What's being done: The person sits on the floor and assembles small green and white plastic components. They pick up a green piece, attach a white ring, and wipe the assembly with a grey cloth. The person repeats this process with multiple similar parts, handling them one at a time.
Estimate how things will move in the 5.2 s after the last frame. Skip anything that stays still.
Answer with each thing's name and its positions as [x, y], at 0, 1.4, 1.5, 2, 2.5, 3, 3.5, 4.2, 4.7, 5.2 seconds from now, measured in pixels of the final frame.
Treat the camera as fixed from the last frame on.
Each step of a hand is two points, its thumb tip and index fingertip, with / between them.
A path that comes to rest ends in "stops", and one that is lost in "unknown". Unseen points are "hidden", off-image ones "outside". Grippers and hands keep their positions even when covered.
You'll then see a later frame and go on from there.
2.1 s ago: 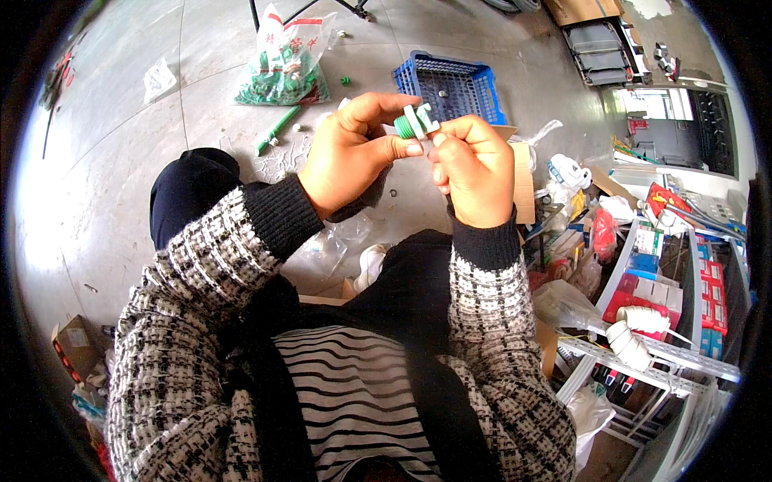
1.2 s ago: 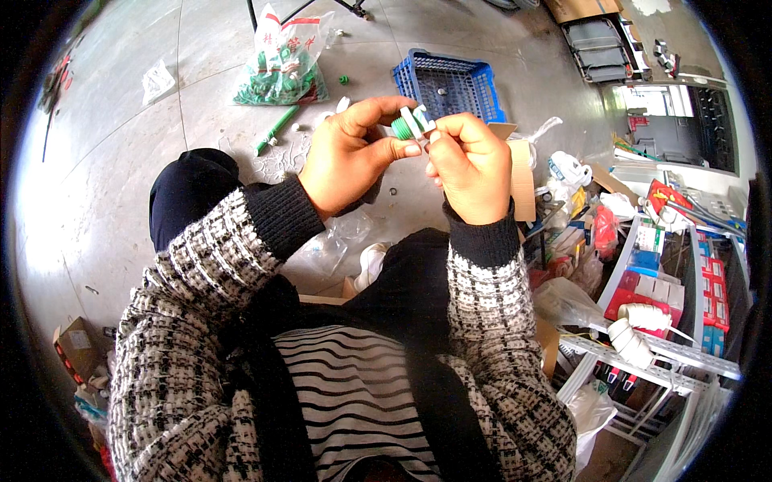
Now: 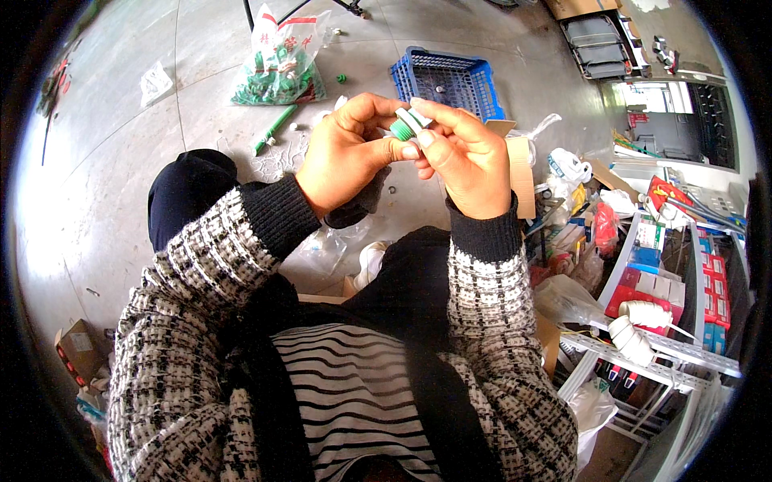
left hand: [412, 147]/[408, 113] [412, 156]/[398, 129] [413, 156]/[399, 129] [414, 157]/[399, 130] [415, 157]/[400, 129] [415, 157]/[401, 126] [412, 157]/[402, 127] [415, 158]/[410, 128] [416, 156]/[415, 125] [418, 159]/[421, 119]
right hand: [423, 135]/[418, 110] [420, 141]/[412, 118] [421, 141]/[414, 116] [418, 143]/[413, 118] [419, 147]/[415, 120] [420, 148]/[416, 118] [425, 144]/[416, 120] [425, 145]/[416, 120] [430, 142]/[427, 116] [438, 149]/[441, 132]

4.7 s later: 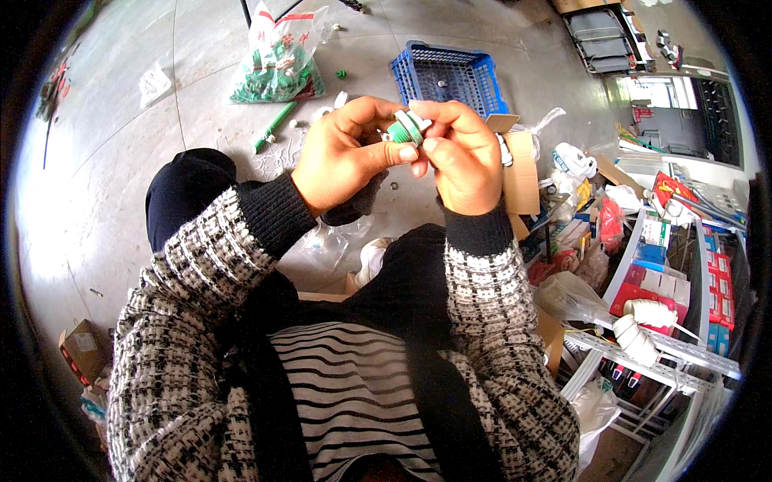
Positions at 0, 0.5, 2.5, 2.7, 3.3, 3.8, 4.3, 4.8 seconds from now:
green and white threaded plastic fitting: [407, 129] [411, 132] [413, 136] [414, 138] [415, 141] [412, 141] [421, 143] [419, 135]
left hand: [411, 152]/[411, 120] [414, 155]/[417, 113] [412, 161]/[410, 121] [410, 166]/[412, 126] [408, 165]/[413, 122] [412, 161]/[419, 121] [416, 149]/[435, 147] [419, 154]/[428, 126]
right hand: [425, 138]/[422, 111] [434, 144]/[437, 127] [435, 146]/[443, 148] [439, 147]/[448, 151] [439, 151]/[444, 153] [440, 149]/[439, 159] [442, 146]/[433, 123] [433, 144]/[434, 122]

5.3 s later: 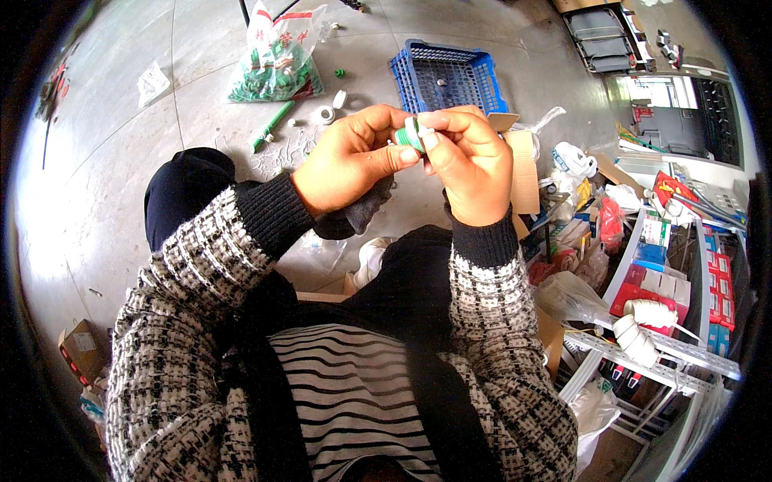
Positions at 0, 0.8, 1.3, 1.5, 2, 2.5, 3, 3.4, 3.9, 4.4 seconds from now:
green and white threaded plastic fitting: [411, 135] [407, 135] [409, 135] [411, 136] [419, 137] [427, 138] [412, 144] [420, 141] stops
grey cloth: [358, 212] [357, 214] [358, 213] [360, 214] [365, 216] [388, 224] [372, 229] [376, 233] stops
left hand: [414, 156]/[423, 130] [412, 155]/[421, 133] [412, 151]/[420, 135] [412, 149]/[422, 136] [411, 144]/[435, 136] [403, 125]/[453, 145] [389, 124]/[425, 154] [396, 116]/[433, 159] [395, 117]/[426, 168] [392, 121]/[422, 167]
right hand: [425, 139]/[425, 126] [427, 135]/[419, 121] [423, 142]/[417, 121] [429, 146]/[421, 120] [464, 126]/[463, 87] [478, 147]/[481, 99] [428, 167]/[428, 136] [430, 161]/[432, 137] [432, 157]/[434, 142] [426, 153]/[428, 141]

